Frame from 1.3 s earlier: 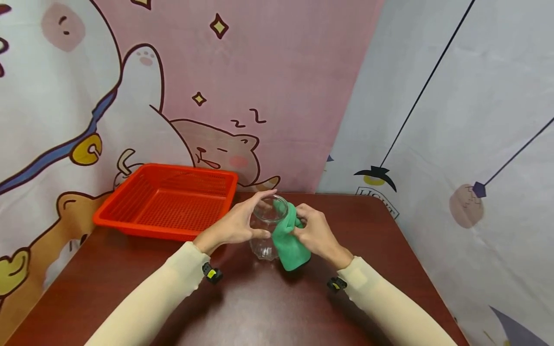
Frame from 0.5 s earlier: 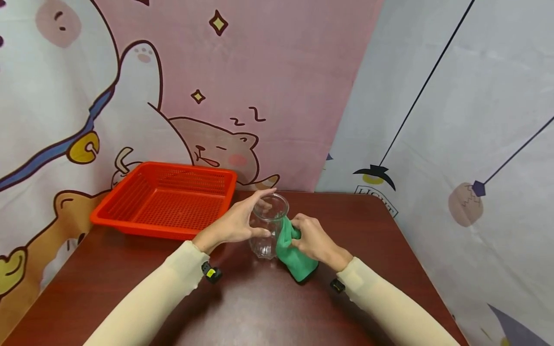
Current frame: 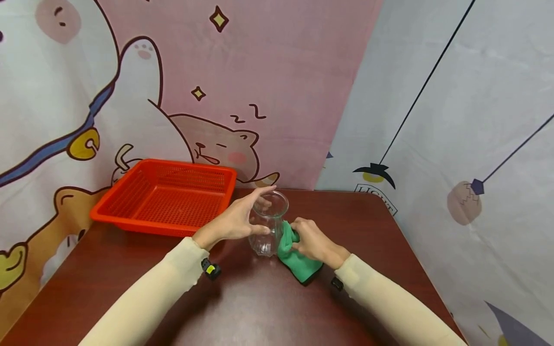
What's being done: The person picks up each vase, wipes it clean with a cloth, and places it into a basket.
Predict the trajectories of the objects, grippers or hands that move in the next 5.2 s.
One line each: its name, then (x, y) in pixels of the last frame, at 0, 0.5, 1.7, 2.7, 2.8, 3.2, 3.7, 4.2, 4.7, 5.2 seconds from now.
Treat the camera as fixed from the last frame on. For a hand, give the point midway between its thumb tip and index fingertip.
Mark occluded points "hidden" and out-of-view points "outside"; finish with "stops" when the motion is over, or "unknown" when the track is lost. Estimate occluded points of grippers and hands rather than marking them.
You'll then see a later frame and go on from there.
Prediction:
green cloth: (296, 257) (296, 259) (292, 251) (292, 231) (292, 231) (289, 231) (287, 231) (288, 238) (289, 243) (291, 250)
right hand: (295, 241) (287, 251) (286, 234) (291, 210) (291, 211) (288, 213) (286, 218) (286, 225) (287, 230) (286, 238)

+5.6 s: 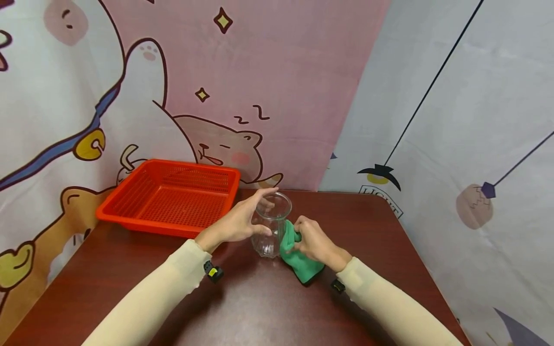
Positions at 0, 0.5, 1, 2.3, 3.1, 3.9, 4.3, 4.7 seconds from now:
green cloth: (297, 257) (298, 261) (298, 262) (295, 254) (291, 246) (290, 235) (292, 229) (292, 229)
right hand: (300, 245) (298, 253) (289, 251) (292, 232) (293, 223) (293, 212) stops

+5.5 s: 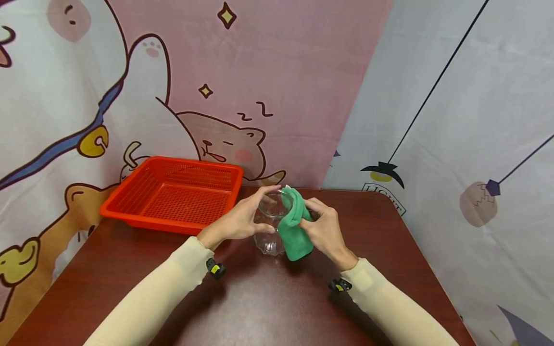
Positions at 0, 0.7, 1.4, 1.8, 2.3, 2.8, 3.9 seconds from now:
green cloth: (294, 227) (292, 230) (294, 239) (295, 243) (297, 248) (297, 250) (299, 254)
right hand: (297, 210) (296, 213) (296, 224) (299, 227) (297, 229) (295, 232) (297, 240)

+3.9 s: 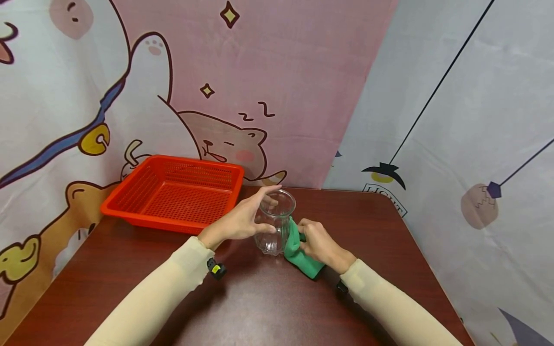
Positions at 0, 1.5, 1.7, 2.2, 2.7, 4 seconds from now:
green cloth: (299, 255) (300, 255) (299, 256) (300, 253) (298, 247) (299, 227)
right hand: (297, 240) (297, 237) (298, 236) (298, 233) (298, 224) (300, 208)

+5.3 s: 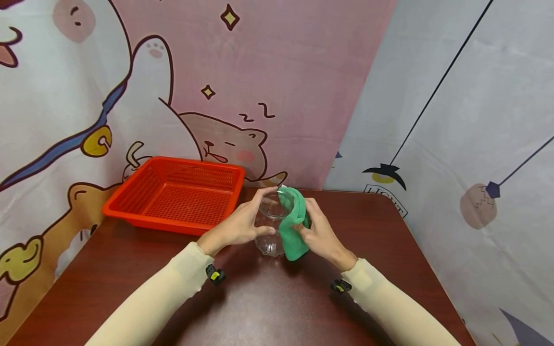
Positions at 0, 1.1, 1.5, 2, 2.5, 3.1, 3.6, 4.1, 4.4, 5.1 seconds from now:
green cloth: (293, 224) (292, 228) (293, 236) (294, 241) (295, 246) (297, 250) (299, 254) stops
right hand: (295, 211) (293, 215) (293, 222) (294, 226) (294, 232) (295, 238) (297, 242) stops

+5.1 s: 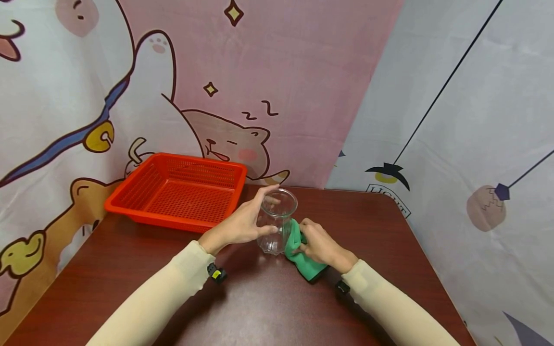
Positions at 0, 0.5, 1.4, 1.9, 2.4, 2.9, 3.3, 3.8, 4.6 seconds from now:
green cloth: (300, 256) (300, 256) (300, 250) (300, 243) (301, 229) (305, 225) (306, 223) (311, 220) (307, 225)
right hand: (300, 243) (300, 243) (300, 232) (300, 224) (302, 213) (306, 209) (308, 208) (314, 206) (308, 206)

